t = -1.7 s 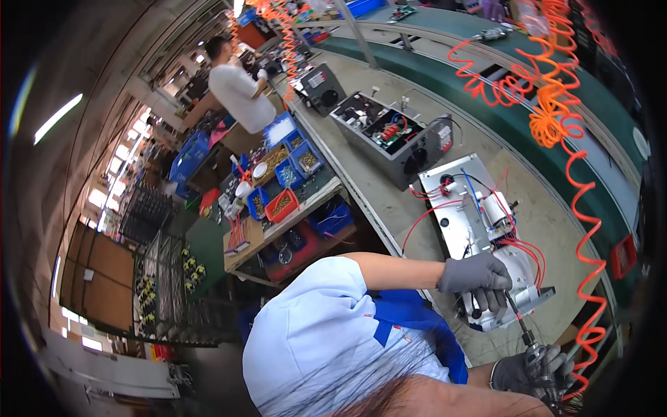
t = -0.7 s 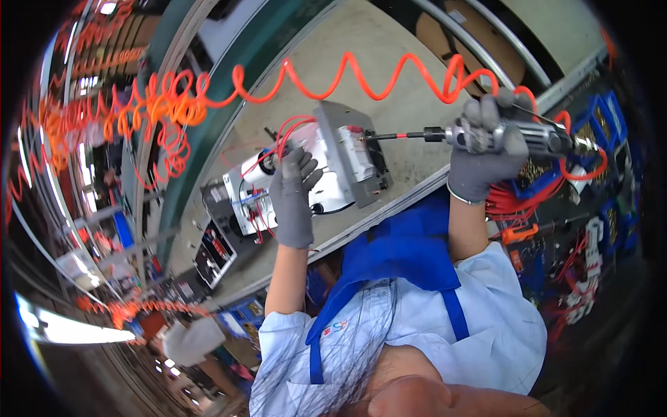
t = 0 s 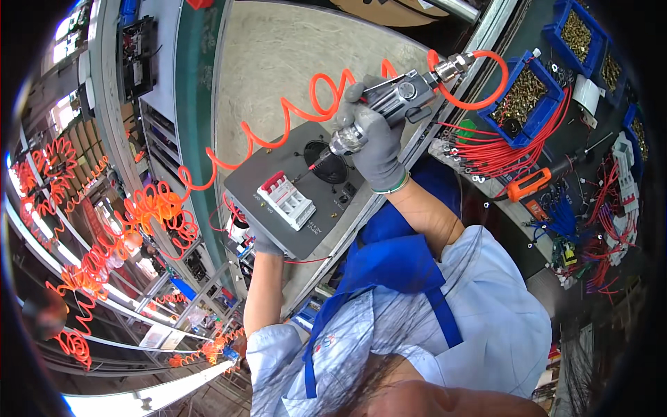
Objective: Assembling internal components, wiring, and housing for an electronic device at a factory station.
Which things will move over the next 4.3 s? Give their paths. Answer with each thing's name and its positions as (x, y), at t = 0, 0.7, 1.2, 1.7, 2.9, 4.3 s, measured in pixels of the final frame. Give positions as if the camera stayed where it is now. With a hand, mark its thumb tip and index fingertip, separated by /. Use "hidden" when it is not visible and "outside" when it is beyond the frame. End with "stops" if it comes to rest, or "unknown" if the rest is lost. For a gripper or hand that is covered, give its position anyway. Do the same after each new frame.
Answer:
silver pneumatic screwdriver: (384, 108) (376, 100) (375, 98) (360, 82) (306, 165) (306, 165)
open metal device chassis with wiring: (281, 200) hidden hidden (285, 202) (322, 151) (270, 246)
right hand: (356, 111)/(363, 78) (355, 103)/(359, 76) (342, 105)/(347, 72) (357, 78)/(346, 56) (396, 154)/(387, 140) (247, 263)/(267, 260)

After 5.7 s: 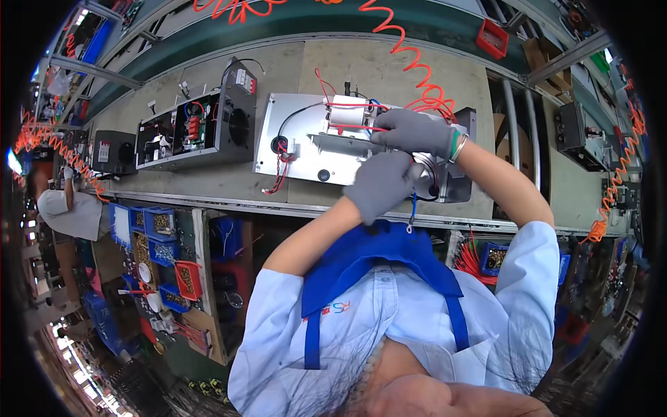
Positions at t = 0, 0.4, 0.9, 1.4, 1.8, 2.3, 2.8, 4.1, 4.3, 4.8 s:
blue wire with ring terminal: (414, 204) (406, 177) (393, 151) (400, 155) (399, 168) (403, 153) (395, 158) (394, 152) (388, 157) (393, 155)
red wire with ring terminal: (360, 127) (390, 142) (397, 154) (411, 150) (403, 154) (410, 127) (405, 129) (400, 131) (395, 137) (413, 132)
left hand: (418, 174)/(405, 171) (317, 125)/(316, 102) (322, 120)/(320, 103) (411, 215)/(410, 190) (391, 207)/(393, 208) (385, 187)/(388, 192) (384, 179)/(388, 190) (369, 182)/(374, 183) (363, 186)/(363, 181) (361, 190)/(364, 184)
right hand: (372, 137)/(376, 134) (400, 145)/(414, 145) (403, 169)/(411, 163) (414, 166)/(415, 162) (408, 194)/(406, 187) (401, 177)/(405, 167) (395, 185)/(397, 172) (396, 182)/(400, 174) (392, 188)/(395, 182) (394, 186)/(396, 180)

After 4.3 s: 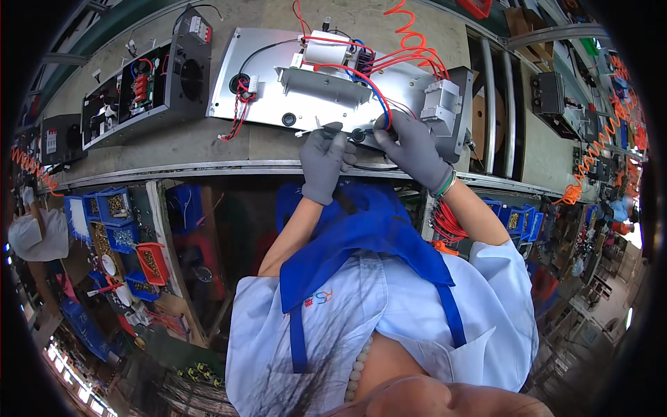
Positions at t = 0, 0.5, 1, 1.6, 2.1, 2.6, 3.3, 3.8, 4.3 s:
blue wire with ring terminal: (379, 99) (385, 96) (367, 92) (373, 104) (373, 103) (373, 99) (386, 102) (386, 102) (397, 95)
red wire with ring terminal: (371, 83) (386, 79) (370, 73) (375, 72) (376, 72) (382, 71) (386, 73) (369, 80) (390, 72)
left hand: (342, 134)/(341, 128) (339, 138)/(342, 131) (343, 137)/(339, 124) (357, 143)/(346, 131) (357, 139)/(367, 137) (353, 139)/(359, 137) (350, 136)/(361, 134) (351, 135)/(359, 131) (349, 135)/(354, 132)
right hand: (378, 135)/(381, 129) (380, 133)/(382, 126) (361, 130)/(364, 122) (361, 126)/(365, 121) (365, 131)/(368, 125) (367, 131)/(374, 129) (363, 131)/(365, 133) (363, 139)/(363, 135) (371, 118)/(372, 119)

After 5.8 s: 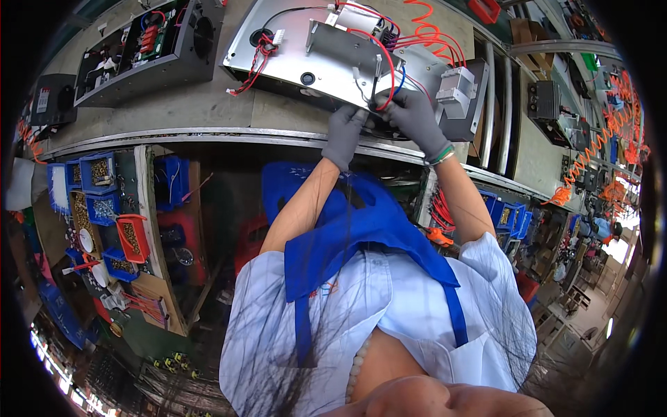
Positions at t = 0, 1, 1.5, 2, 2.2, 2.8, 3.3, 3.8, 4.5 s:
open metal device chassis with wiring: (352, 60) (352, 60) (352, 60) (345, 69) (344, 80) (326, 88) (329, 64) (320, 69) (320, 69)
blue wire with ring terminal: (402, 79) (356, 114) (348, 115) (348, 115) (348, 115) (348, 115) (348, 115) (351, 45) hidden
red wire with ring terminal: (389, 60) (389, 79) (380, 92) (380, 92) (380, 92) (380, 92) (380, 92) (373, 72) (362, 45)
left hand: (365, 112)/(369, 112) (343, 130)/(345, 121) (309, 119)/(310, 112) (238, 72)/(234, 61) (232, 85)/(235, 76) (207, 144)/(207, 145) (258, 50)/(242, 41) (364, 56)/(350, 68) (359, 42)/(341, 37)
right hand: (383, 100)/(380, 103) (390, 90)/(392, 94) (386, 89)/(391, 96) (402, 158)/(403, 158) (385, 149)/(397, 135) (422, 106)/(425, 82) (419, 102)/(428, 79) (375, 59)/(366, 72) (384, 55)/(387, 57)

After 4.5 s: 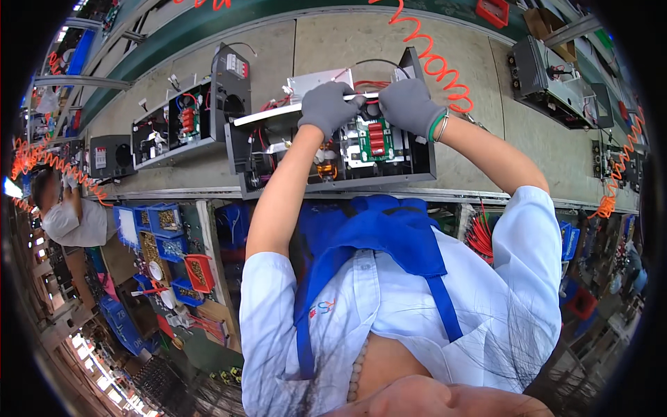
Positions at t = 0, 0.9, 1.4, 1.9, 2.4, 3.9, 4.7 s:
red wire with ring terminal: (369, 100) (371, 98) (372, 101) (374, 111) (375, 121) (387, 102) (388, 103)
left hand: (364, 100)/(349, 96) (361, 146)/(360, 144) (354, 97)/(352, 82) (329, 80)/(317, 74) (342, 85)/(330, 76) (370, 95)/(362, 78) (322, 149)/(313, 136)
right hand: (387, 110)/(391, 109) (395, 119)/(383, 108) (383, 113)/(394, 113) (373, 135)/(383, 131) (395, 127)/(402, 126) (399, 114)/(409, 113) (444, 96)/(453, 82)

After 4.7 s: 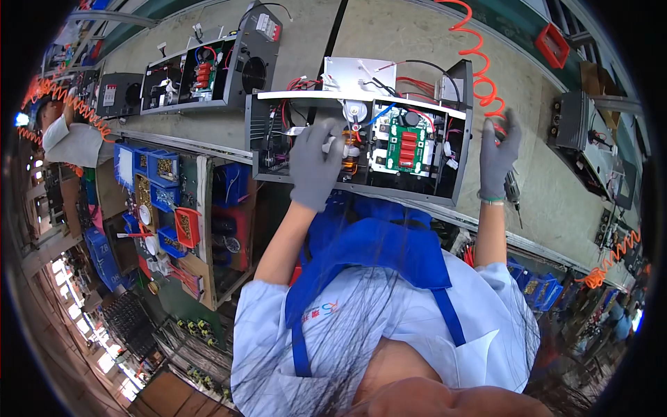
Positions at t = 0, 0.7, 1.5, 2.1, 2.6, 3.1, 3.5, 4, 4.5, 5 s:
left hand: (340, 145)/(334, 128) (361, 150)/(366, 142) (355, 147)/(353, 139) (348, 142)/(348, 133) (347, 136)/(346, 131) (349, 135)/(347, 130) (350, 133)/(350, 121) (346, 115)/(344, 116) (347, 171)/(362, 165) (344, 168)/(354, 164)
right hand: (483, 125)/(497, 113) (375, 145)/(370, 162) (364, 178)/(371, 170) (361, 203)/(380, 193) (360, 205)/(379, 193) (358, 203)/(376, 192) (362, 200)/(380, 193) (374, 179)/(385, 183) (341, 185)/(353, 192) (345, 183)/(346, 185)

